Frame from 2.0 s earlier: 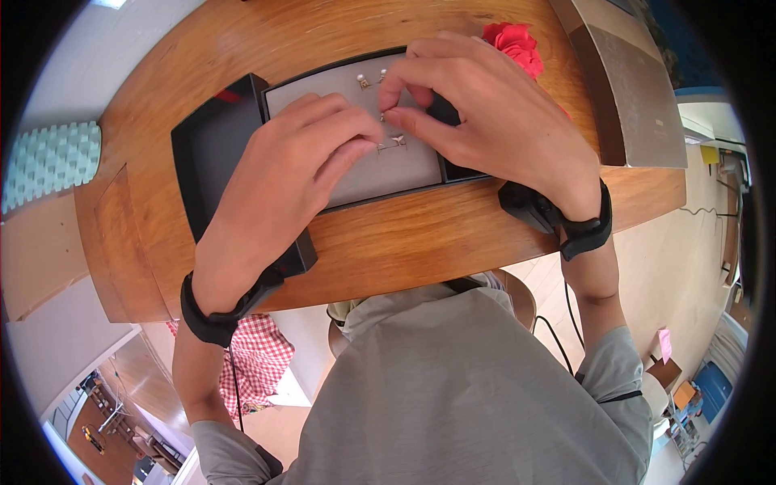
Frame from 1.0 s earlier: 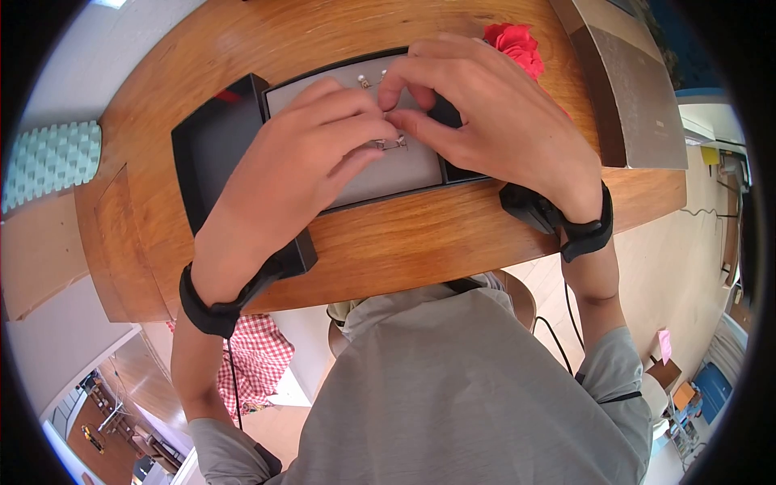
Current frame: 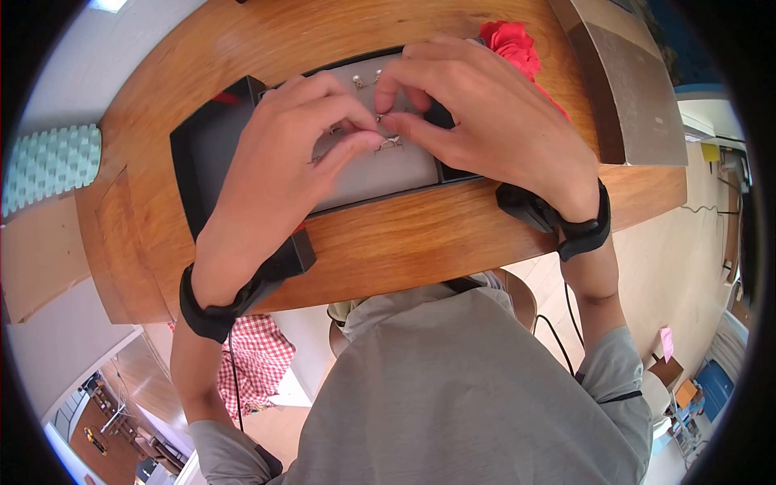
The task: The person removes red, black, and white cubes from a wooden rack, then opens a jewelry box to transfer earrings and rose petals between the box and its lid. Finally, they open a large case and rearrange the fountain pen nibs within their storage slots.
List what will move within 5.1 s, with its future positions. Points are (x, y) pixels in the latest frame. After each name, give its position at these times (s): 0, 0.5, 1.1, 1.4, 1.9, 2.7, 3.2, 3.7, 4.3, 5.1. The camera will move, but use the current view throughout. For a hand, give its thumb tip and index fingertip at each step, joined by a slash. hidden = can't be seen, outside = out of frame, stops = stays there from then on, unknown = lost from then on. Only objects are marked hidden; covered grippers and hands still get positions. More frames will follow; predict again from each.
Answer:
black box lid with red ribbon: (218, 166) (218, 166) (218, 166) (230, 190) (203, 186) (158, 144) stops
small stud earring: (380, 118) (380, 118) (353, 132) stops
bunch of red rose petals: hidden hidden hidden hidden hidden (536, 125) (532, 124) (444, 76) (431, 103) (431, 103)
left hand: (372, 145)/(360, 129) (371, 146)/(361, 132) (304, 250)/(268, 175) (303, 266)/(265, 201) (246, 246)/(220, 191) (364, 210)/(376, 57) outside outside outside outside
right hand: (401, 116)/(400, 102) (400, 116)/(399, 103) (391, 131)/(396, 117) (387, 131)/(378, 87) (420, 191)/(342, 69) (550, 95)/(559, 67) (542, 130)/(545, 114) (465, 57)/(460, 42) (513, 92)/(518, 68) (523, 113)/(532, 85)

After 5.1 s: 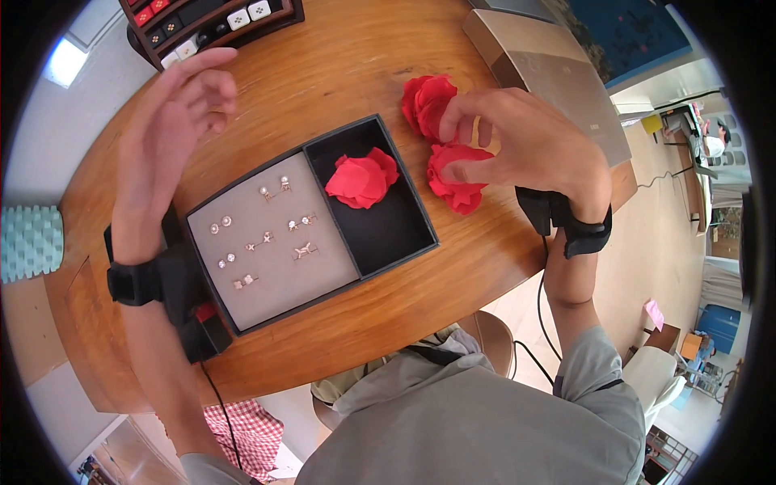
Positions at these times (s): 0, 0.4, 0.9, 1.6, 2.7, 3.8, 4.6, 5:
bunch of red rose petals: (458, 173) (460, 183) (459, 174) (460, 171) (462, 183) (388, 175) (361, 182) (361, 182)
bunch of red rose petals: hidden hidden hidden hidden hidden hidden (459, 187) (461, 169)
left hand: (173, 67)/(238, 63) (220, 110)/(232, 92) unknown
right hand: (456, 167)/(461, 136) (464, 171)/(463, 155) (458, 151)/(450, 130) (484, 164)/(485, 142) (471, 181)/(465, 158) (391, 181)/(384, 164) (465, 176)/(467, 156) (470, 152)/(470, 131)

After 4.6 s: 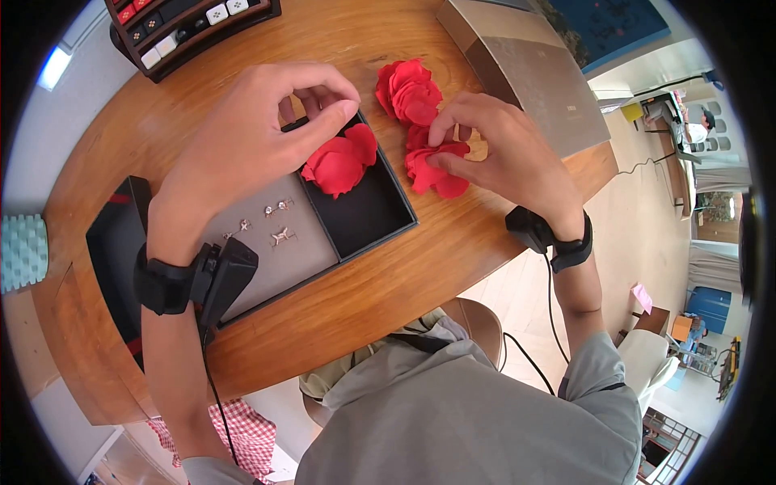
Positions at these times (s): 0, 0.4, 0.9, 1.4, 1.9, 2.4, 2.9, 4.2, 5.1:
bunch of red rose petals: (436, 167) (438, 147) (348, 170) (344, 166) (344, 166) (344, 166) (344, 166) hidden hidden
bunch of red rose petals: hidden hidden hidden hidden (433, 150) (432, 151) (395, 137) (367, 155) (367, 155)
bunch of red rose petals: hidden hidden hidden hidden hidden hidden hidden (424, 99) (441, 105)
left hand: (343, 109)/(343, 106) (344, 103)/(340, 100) (342, 61)/(338, 74) (340, 76)/(335, 80) unknown
right hand: (442, 157)/(444, 136) (446, 130)/(445, 110) (348, 152)/(337, 125) (370, 127)/(365, 97) (446, 146)/(454, 121) (443, 152)/(439, 127) (420, 138)/(403, 92) (416, 11)/(414, 11) (442, 32)/(431, 20)

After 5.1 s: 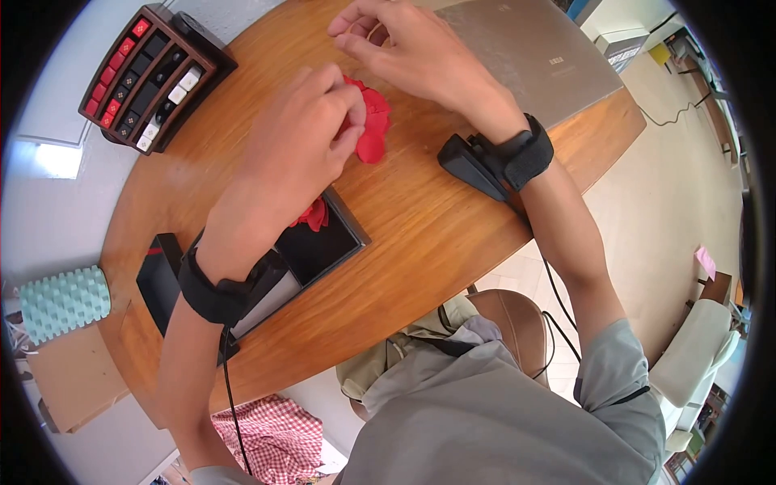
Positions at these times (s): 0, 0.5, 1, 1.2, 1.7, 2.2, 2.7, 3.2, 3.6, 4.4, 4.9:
bunch of red rose petals: (370, 118) (366, 134) (342, 133) (277, 137) (318, 241) (319, 239) (319, 239) (319, 239) (319, 239) hidden hidden
red rose petal: (370, 149) (370, 149) (370, 149) (370, 149) (370, 149) (370, 149) (361, 175) hidden hidden hidden hidden
bunch of red rose petals: hidden hidden hidden (350, 107) (350, 107) (350, 107) (350, 107) (356, 120) (343, 121) (321, 236) (314, 234)
left hand: (351, 133)/(346, 124) (349, 129)/(352, 109) (322, 132)/(325, 108) (245, 150)/(248, 131) (305, 231)/(300, 225) (313, 212)/(303, 203) (359, 171)/(344, 158) (343, 124)/(339, 97) (340, 132)/(332, 111) (307, 238)/(301, 214) (343, 111)/(339, 86)
right hand: (349, 40)/(344, 29) (347, 45)/(346, 33) (344, 45)/(348, 36) (339, 51)/(347, 41) (332, 58)/(342, 54) (343, 70)/(344, 63) (346, 60)/(345, 53) (354, 54)/(348, 49) (346, 57)/(345, 49) (341, 69)/(341, 54) (346, 63)/(341, 52)

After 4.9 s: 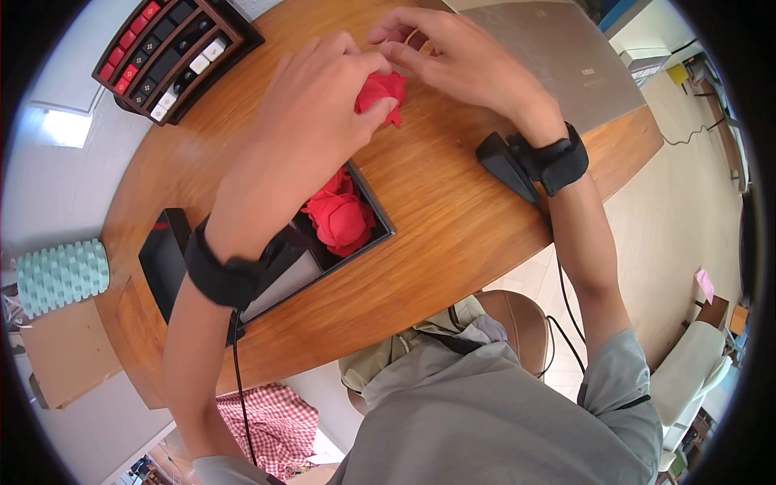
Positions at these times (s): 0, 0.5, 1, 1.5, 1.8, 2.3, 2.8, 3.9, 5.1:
bunch of red rose petals: (382, 97) (379, 100) (325, 130) (342, 222) stops
bunch of red rose petals: hidden hidden hidden (368, 100) (368, 100) (374, 95) (363, 113) (314, 172) (311, 170)
bunch of red rose petals: hidden hidden hidden hidden hidden hidden (382, 80) (377, 96) (342, 103)
left hand: (382, 96)/(381, 70) (365, 101)/(368, 80) (308, 122)/(303, 104) (326, 212)/(317, 205) (326, 164)/(323, 146) (362, 98)/(373, 73) (359, 102)/(355, 82) (300, 168)/(292, 152) (314, 140)/(312, 108)
right hand: (387, 48)/(381, 36) (396, 43)/(383, 32) (394, 46)/(382, 37) (386, 49)/(379, 39) (388, 49)/(381, 40) (394, 50)/(384, 41) (391, 50)/(382, 40) (388, 82)/(385, 65) (349, 88)/(344, 68)

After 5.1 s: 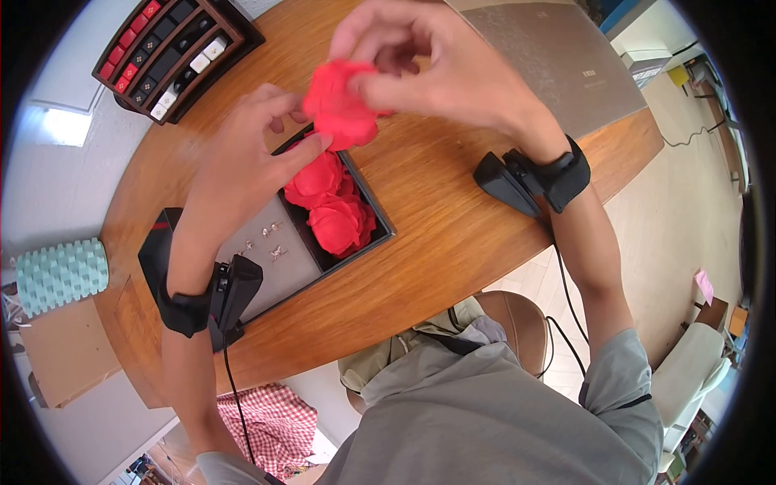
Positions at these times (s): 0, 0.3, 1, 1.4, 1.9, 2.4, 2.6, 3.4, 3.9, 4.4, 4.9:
black box lid with red ribbon: (156, 252) (156, 252) (156, 252) (156, 252) (156, 252) (156, 252) (156, 252) (156, 252) (156, 252) (190, 282) (122, 268)
bunch of red rose petals: (343, 104) (336, 223) (344, 218) stops
red rose petal: (359, 130) (359, 130) (359, 130) (359, 130) (351, 114) (342, 209) (344, 208) hidden hidden hidden hidden
small bunch of red rose petals: hidden (378, 93) (378, 93) (379, 99) (380, 101) (338, 82) (324, 113) (307, 165) stops
left hand: (315, 141)/(313, 109) (315, 129)/(312, 118) (291, 172)/(277, 156) (340, 112)/(329, 93) (352, 111)/(337, 107) (334, 228)/(323, 209) (317, 221)/(308, 196) (348, 289)/(347, 247) (208, 284)/(191, 246) (172, 313)/(163, 315) (109, 308)/(101, 305)
right hand: (351, 89)/(345, 68) (348, 215)/(335, 200) (358, 88)/(344, 66) (388, 79)/(390, 60) (388, 86)/(391, 76) (353, 73)/(353, 62) (334, 103)/(330, 90) (320, 157)/(297, 125) (312, 140)/(293, 110) (306, 139)/(294, 104) (301, 128)/(294, 91)

